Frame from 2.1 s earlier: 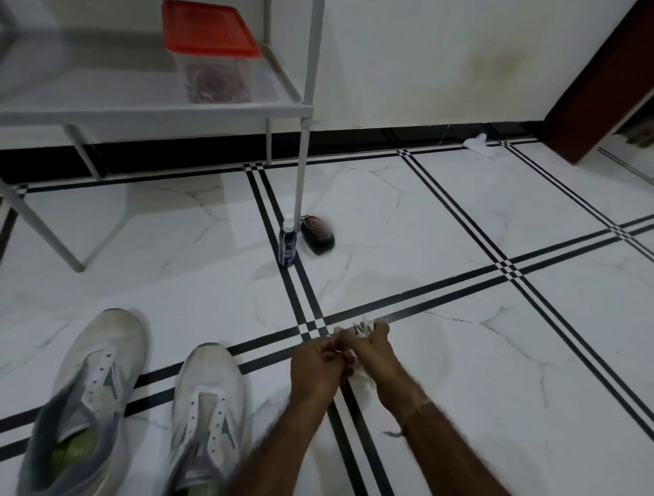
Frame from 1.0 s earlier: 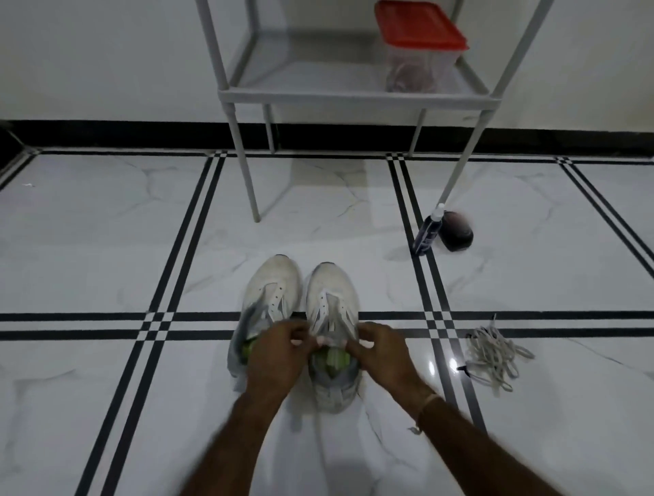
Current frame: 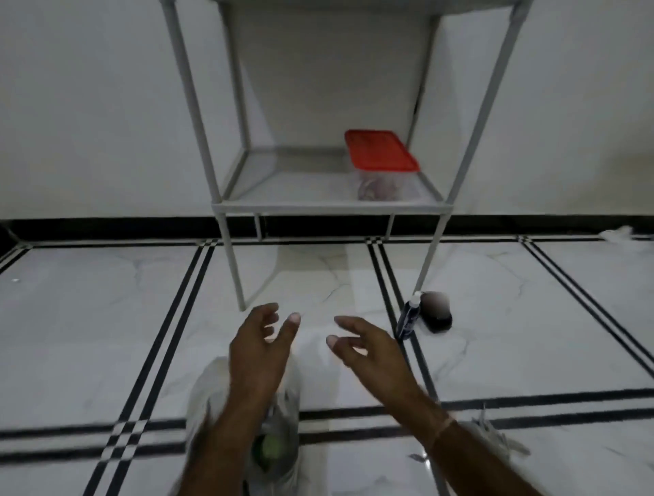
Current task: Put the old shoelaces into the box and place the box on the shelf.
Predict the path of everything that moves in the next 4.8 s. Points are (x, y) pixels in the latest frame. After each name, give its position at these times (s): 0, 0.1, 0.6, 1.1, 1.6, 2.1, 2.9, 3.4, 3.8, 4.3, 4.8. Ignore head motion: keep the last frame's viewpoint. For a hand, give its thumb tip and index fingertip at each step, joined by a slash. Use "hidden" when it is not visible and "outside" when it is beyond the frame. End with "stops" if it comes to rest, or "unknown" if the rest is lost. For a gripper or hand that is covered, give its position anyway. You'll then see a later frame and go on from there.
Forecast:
clear plastic box: (380, 180) (380, 180) (385, 182) (386, 173) (372, 334) (367, 416) (368, 408) (349, 410) (352, 412) (354, 413) (353, 398)
red plastic lid: (380, 150) (380, 150) (382, 146) (381, 133) (372, 318) (368, 407) (368, 399) (427, 385) (419, 404) (413, 396) (413, 396)
new white shoelace: hidden hidden hidden hidden hidden hidden hidden (355, 438) (355, 438) (355, 438) (338, 445)
new white shoelace: hidden hidden hidden hidden hidden hidden hidden (361, 448) (361, 448) (361, 448) (339, 455)
left hand: (296, 315)/(280, 306) (335, 266)/(319, 256) (385, 139)/(364, 145) (375, 146)/(356, 135) (368, 345)/(347, 311) (339, 419)/(350, 404) (346, 425)/(351, 405) (328, 440)/(320, 445) (326, 447)/(321, 444) (326, 435)/(323, 425) (325, 438)/(319, 413)
right hand: (328, 337)/(334, 316) (356, 287)/(360, 268) (402, 139)/(422, 133) (408, 134)/(417, 130) (412, 353)/(415, 330) (362, 464)/(375, 414) (351, 458)/(363, 422) (460, 406)/(452, 389) (433, 432)/(431, 423) (411, 432)/(424, 405) (333, 486)/(347, 410)

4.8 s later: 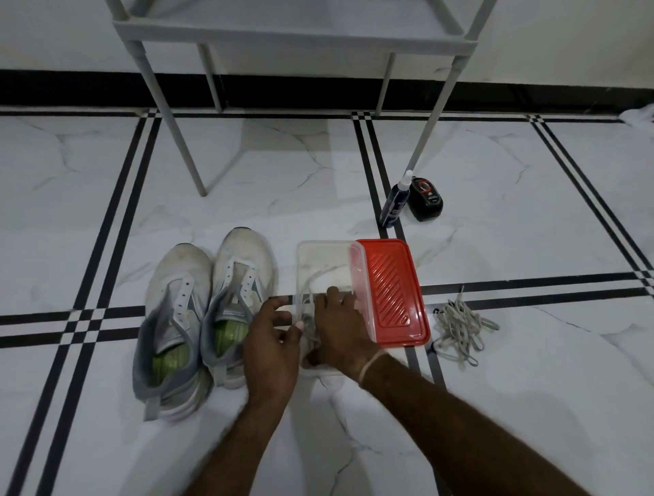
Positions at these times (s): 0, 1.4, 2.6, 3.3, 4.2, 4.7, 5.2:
clear plastic box: (327, 286) (338, 303) stops
bunch of old off-white shoelaces: (461, 328) (461, 328) (454, 316) (446, 286) (355, 276) (348, 275) (328, 304)
new white shoelace: (311, 329) (381, 346) (399, 409) stops
new white shoelace: (312, 337) (381, 352) (408, 414) stops
left hand: (296, 324)/(290, 301) (404, 317)/(411, 328) (467, 309)/(454, 288) (451, 244)/(467, 265) (308, 307)/(321, 306) (340, 279)/(300, 225) (311, 319)/(303, 309)
right hand: (306, 362)/(322, 297) (409, 292)/(385, 285) (444, 315)/(475, 300) (463, 254)/(446, 243) (359, 252)/(346, 254) (325, 274)/(321, 280) (314, 292)/(329, 285)

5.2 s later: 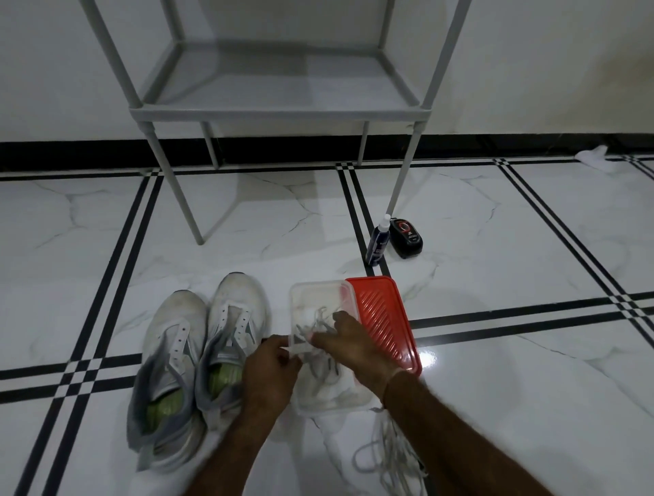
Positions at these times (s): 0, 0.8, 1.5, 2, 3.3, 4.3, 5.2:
clear plastic box: (327, 346) (330, 343) (319, 344) (324, 342) (334, 303) (369, 76) (359, 81)
red plastic lid: (384, 323) (385, 311) (322, 336) (324, 335) (333, 296) (365, 7) (360, 28)
bunch of old off-white shoelaces: (318, 343) (322, 345) hidden hidden hidden (369, 92) hidden
left hand: (302, 358)/(294, 348) (305, 354)/(293, 357) (299, 342)/(292, 320) (298, 334)/(284, 307) (295, 298)/(297, 292) (353, 19)/(339, 26) (344, 42)/(334, 58)
right hand: (304, 331)/(319, 324) (389, 318)/(392, 308) (319, 350)/(343, 301) (331, 335)/(350, 307) (369, 298)/(361, 289) (415, 6)/(396, 30) (387, 31)/(380, 52)

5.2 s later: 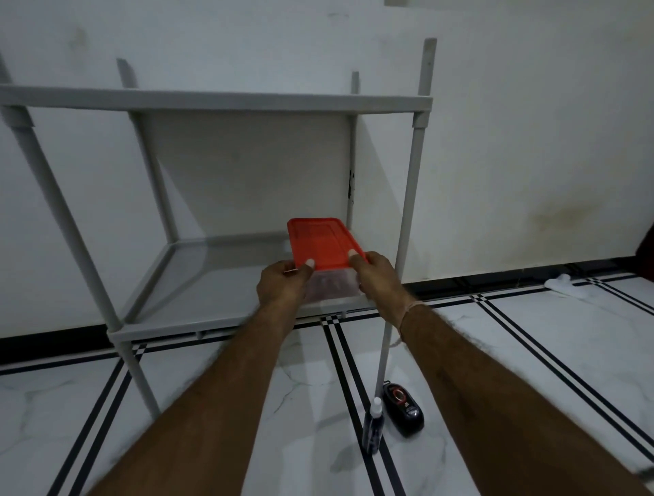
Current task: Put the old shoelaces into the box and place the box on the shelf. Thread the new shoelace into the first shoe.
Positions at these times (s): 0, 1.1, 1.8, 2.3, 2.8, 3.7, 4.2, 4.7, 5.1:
left hand: (312, 257)/(305, 264) outside outside outside outside outside outside outside outside
right hand: (347, 246)/(344, 257) outside outside outside outside outside outside outside outside

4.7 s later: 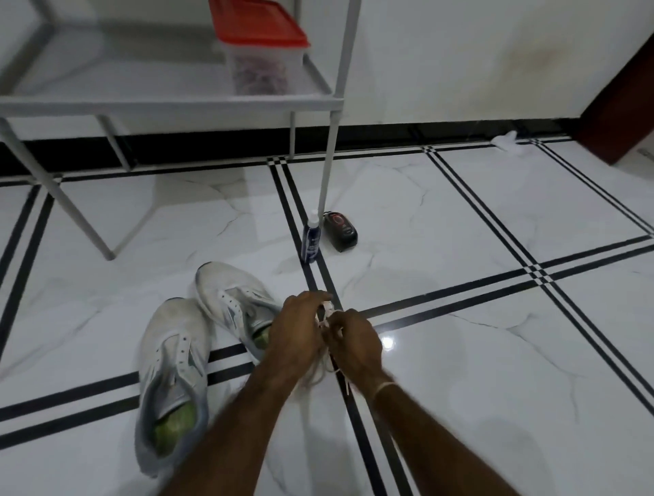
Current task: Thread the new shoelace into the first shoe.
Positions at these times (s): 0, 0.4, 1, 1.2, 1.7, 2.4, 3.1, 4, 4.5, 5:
white and grey sneaker: (172, 384) (172, 384) (172, 384) (172, 384) (172, 384) (172, 384) (172, 384) (175, 421) (180, 428) (176, 436)
new white shoelace: (327, 337) (356, 321) (336, 248) (271, 293) (254, 345) (160, 478) (176, 463) (206, 448) (231, 404) (231, 405)
left hand: (318, 324)/(331, 296) (340, 276)/(339, 299) (257, 236)/(270, 276) (232, 250)/(247, 281) (157, 252)/(169, 293) (202, 314)/(197, 336) (165, 342)/(170, 347) (165, 378)/(160, 388) (155, 390)/(160, 378) (155, 394)/(158, 381)
right hand: (325, 326)/(324, 331) (384, 268)/(379, 286) (451, 168)/(450, 188) (325, 257)/(335, 251) (360, 191)/(348, 208) (217, 334)/(234, 308) (174, 350)/(168, 347) (175, 372)/(172, 368) (172, 381)/(176, 383) (171, 386)/(168, 386)

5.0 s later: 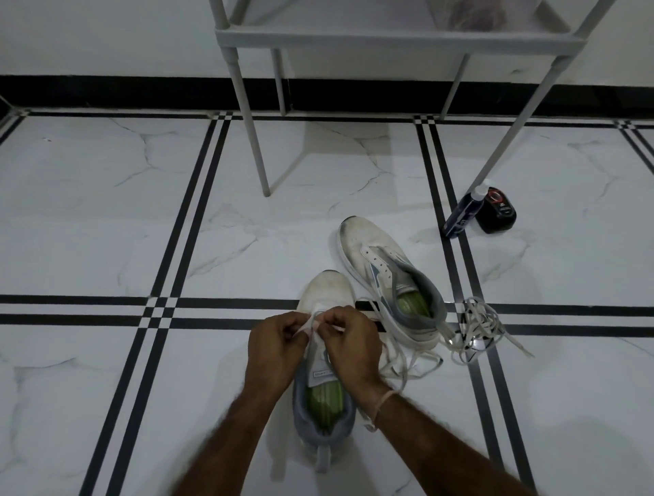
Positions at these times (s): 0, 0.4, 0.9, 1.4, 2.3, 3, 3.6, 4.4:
new white shoelace: (401, 363) (400, 365) (370, 392) (295, 312) (225, 334) (353, 324) (208, 336) (229, 330)
left hand: (307, 326)/(308, 316) (307, 319)/(307, 326) (291, 312)/(289, 327) (270, 290)/(277, 301) (318, 316)/(317, 320) (340, 288)/(344, 280) (288, 293)/(289, 314) (304, 310)/(309, 311)
right hand: (319, 323)/(317, 323) (314, 321)/(324, 322) (324, 325)/(325, 322) (331, 327)/(327, 327) (348, 313)/(342, 308) (356, 303)/(349, 299) (346, 298)/(340, 303) (322, 303)/(325, 301)

